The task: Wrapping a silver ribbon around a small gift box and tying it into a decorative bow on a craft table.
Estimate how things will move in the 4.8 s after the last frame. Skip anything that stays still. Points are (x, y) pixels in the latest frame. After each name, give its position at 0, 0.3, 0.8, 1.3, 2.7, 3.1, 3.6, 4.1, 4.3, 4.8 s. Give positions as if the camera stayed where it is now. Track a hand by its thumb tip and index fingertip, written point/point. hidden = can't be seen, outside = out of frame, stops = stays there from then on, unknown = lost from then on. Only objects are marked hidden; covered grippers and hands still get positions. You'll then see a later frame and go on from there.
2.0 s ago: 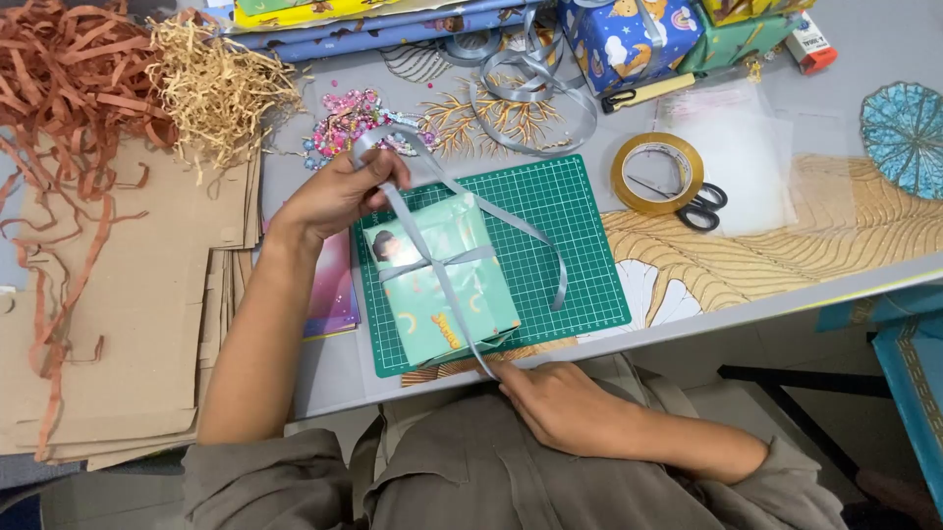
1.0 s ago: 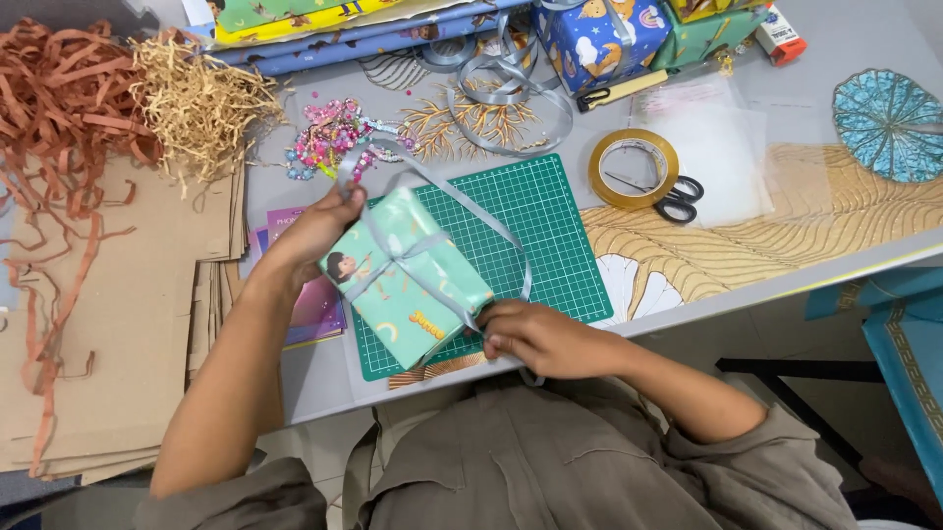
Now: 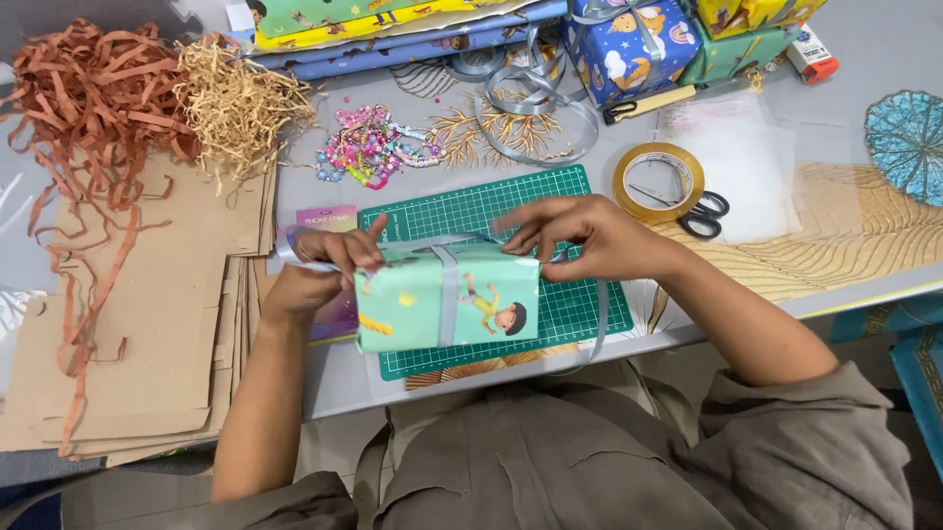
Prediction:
mint green wrapped gift box: (448, 299) (461, 278) (447, 285) (442, 280) (466, 273) (460, 251) (472, 257) (471, 249) stops
silver ribbon piece: (448, 259) (459, 274) (437, 279) (436, 271) (460, 256) (463, 247) (475, 252) (475, 241) (480, 235) (484, 241)
left hand: (359, 292)/(347, 283) (380, 282)/(383, 286) (398, 244)/(405, 259) (369, 191)/(390, 222) (461, 245)/(465, 273) (452, 238)/(482, 232) (468, 247)/(478, 235) (460, 233)/(463, 233) (461, 238)/(465, 236) (480, 256)/(480, 264)
right hand: (536, 277)/(535, 271) (542, 270)/(543, 277) (529, 298)/(523, 304) (523, 301)/(512, 305) (490, 233)/(463, 198) (519, 334)/(524, 331) (489, 239)/(475, 233) (471, 237)/(463, 234) (487, 219)/(481, 221) (526, 192)/(545, 191)

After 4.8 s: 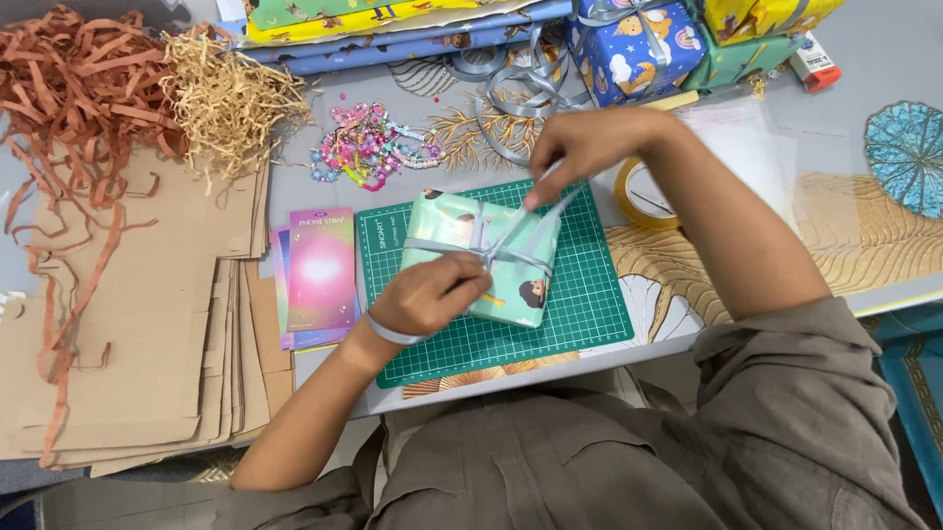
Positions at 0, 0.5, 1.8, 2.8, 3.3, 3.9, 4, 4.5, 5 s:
silver ribbon piece: (488, 253) (488, 246) (467, 252) (477, 255) (480, 244) (483, 247) (482, 246) (486, 233) (482, 238)
left hand: (484, 270)/(484, 277) (483, 285)/(479, 292) (458, 255)/(454, 245) (471, 299)/(470, 294) (453, 287)/(460, 283) (446, 302)/(464, 289) (471, 286)/(467, 275) (439, 283)/(462, 240) (464, 265)/(461, 265)
right hand: (532, 204)/(551, 203) (485, 171)/(487, 165) (490, 188)/(494, 189) (500, 185)/(499, 183) (519, 174)/(519, 167) (507, 208)/(507, 192) (510, 208)/(512, 196) (511, 193)/(508, 192) (515, 193)/(513, 190)

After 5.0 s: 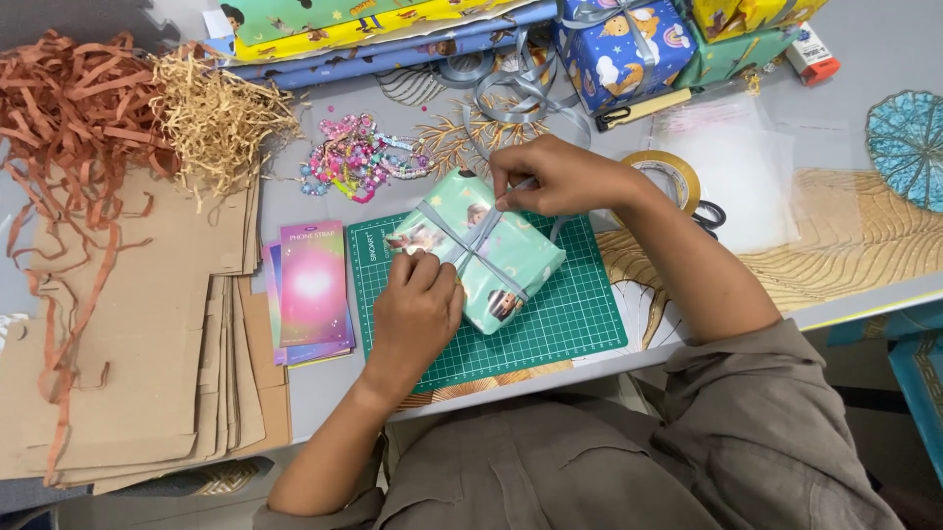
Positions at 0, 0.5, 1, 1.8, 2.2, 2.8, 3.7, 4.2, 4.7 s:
silver ribbon piece: (470, 249) (469, 247) (465, 247) (461, 240) (469, 234) (471, 235) (472, 229) (464, 224) (455, 226)
left hand: (453, 276)/(450, 276) (440, 271)/(443, 280) (429, 271)/(444, 264) (430, 260)/(429, 259) (453, 244)/(458, 247) (474, 224)/(477, 228) (464, 221)/(469, 224) (453, 215)/(459, 212) (426, 221)/(432, 202)
right hand: (501, 202)/(500, 199) (512, 213)/(482, 234) (503, 214)/(466, 226) (507, 206)/(476, 219) (508, 210)/(481, 223) (510, 200)/(478, 208) (500, 141)/(499, 165) (476, 180)/(458, 177) (510, 160)/(511, 171)

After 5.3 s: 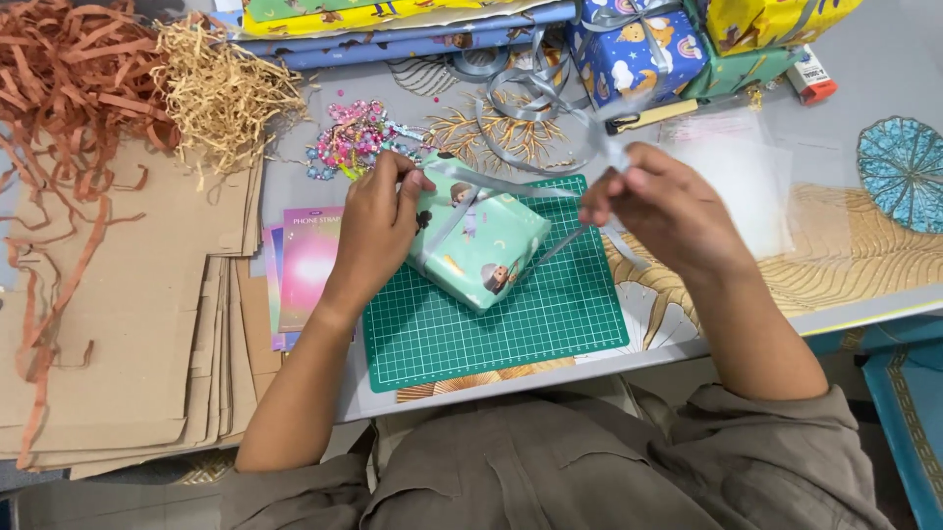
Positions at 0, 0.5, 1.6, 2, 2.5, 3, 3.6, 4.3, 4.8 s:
mint green wrapped gift box: (471, 234) (478, 235) (489, 248) (487, 246) (488, 250) (488, 250) (501, 252) (489, 238) (485, 234)
silver ribbon piece: (523, 191) (589, 288) (622, 337) (570, 214) (505, 188) (498, 183) (511, 205) (489, 215) (481, 225)
left hand: (414, 170)/(416, 179) (468, 206)/(451, 167) (474, 218)/(461, 170) (461, 165)/(456, 172) (486, 193)/(494, 171) (506, 170)/(506, 158) (501, 170)/(512, 172) (428, 242)/(430, 241) (426, 252)/(447, 238)
right hand: (632, 175)/(612, 193) (668, 337)/(648, 347) (765, 413)/(745, 429) (660, 239)/(633, 237) (468, 103)/(471, 92) (539, 199)/(538, 213) (522, 169)/(503, 117) (570, 170)/(565, 176) (523, 209)/(508, 200)

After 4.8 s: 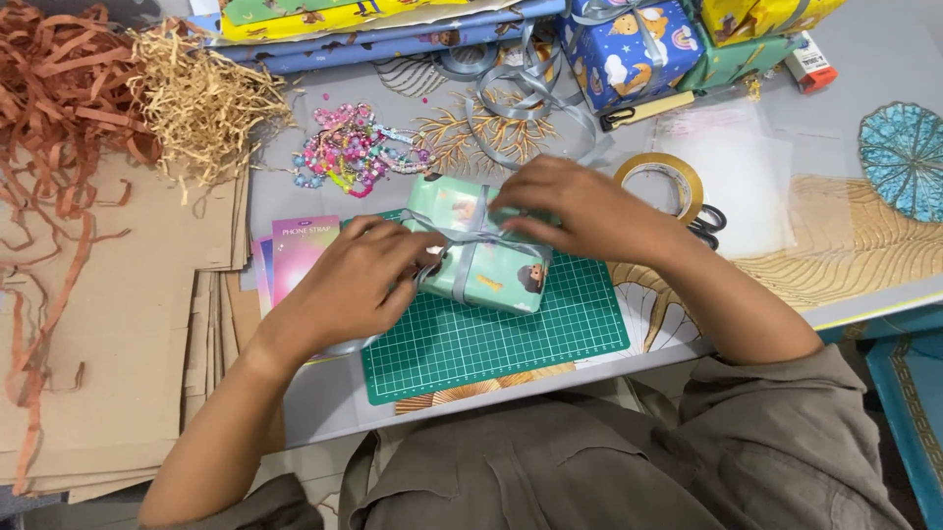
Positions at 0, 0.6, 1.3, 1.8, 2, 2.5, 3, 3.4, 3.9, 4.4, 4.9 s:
mint green wrapped gift box: (477, 244) (476, 243) (473, 238) (466, 229) (467, 230) (467, 228) (470, 233) stops
silver ribbon piece: (473, 237) (476, 236) (474, 232) (465, 219) (465, 219) (466, 219) (476, 219) stops
left hand: (417, 268)/(438, 252) (425, 260)/(437, 247) (424, 258)/(439, 262) (420, 257)/(447, 253) (416, 259)/(453, 253) (440, 255)/(447, 255) (477, 255)/(470, 256) (479, 226)/(477, 232) (468, 197)/(475, 198) (462, 201)/(477, 200) (469, 205)/(480, 208)
right hand: (516, 220)/(500, 210) (510, 213)/(510, 210) (510, 192)/(494, 198) (462, 201)/(460, 194) (461, 201)/(459, 198) (472, 197)/(469, 186) (471, 194)/(469, 191) (482, 196)/(481, 188) (538, 177)/(547, 196) (466, 204)/(465, 186) (476, 206)/(475, 187)

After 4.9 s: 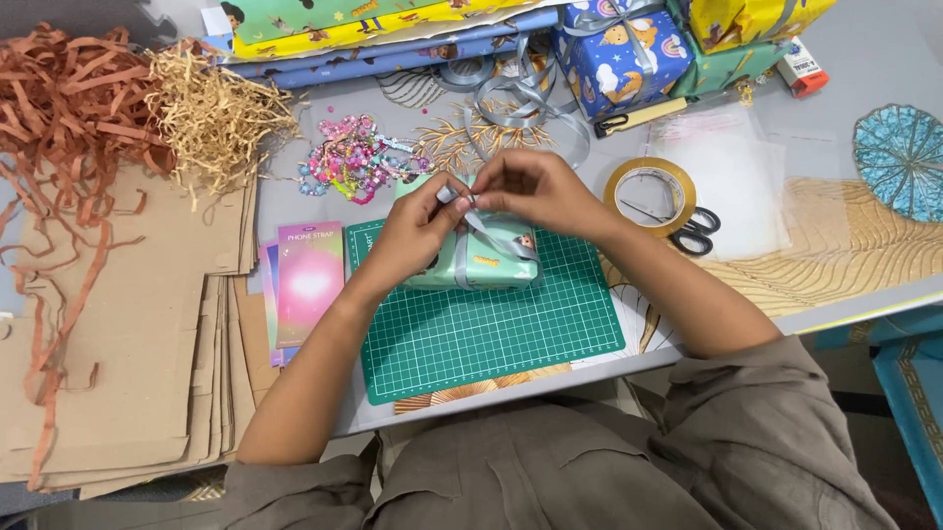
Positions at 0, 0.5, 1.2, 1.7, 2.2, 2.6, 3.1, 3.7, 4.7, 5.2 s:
left hand: (464, 206)/(475, 208) (461, 204)/(465, 206) (463, 206)/(458, 202) (462, 203)/(458, 202) (458, 201)/(455, 199) (459, 204)/(453, 200) (456, 207)/(455, 205) (458, 210)/(458, 208) (458, 212)/(459, 212) (455, 202)/(452, 202)
right hand: (471, 206)/(470, 189) (469, 208)/(465, 195) (463, 207)/(468, 180) (474, 182)/(478, 171) (467, 189)/(473, 172) (464, 233)/(475, 190) (477, 220)/(467, 226) (470, 218)/(473, 199) (476, 222)/(471, 204) (486, 180)/(483, 166)

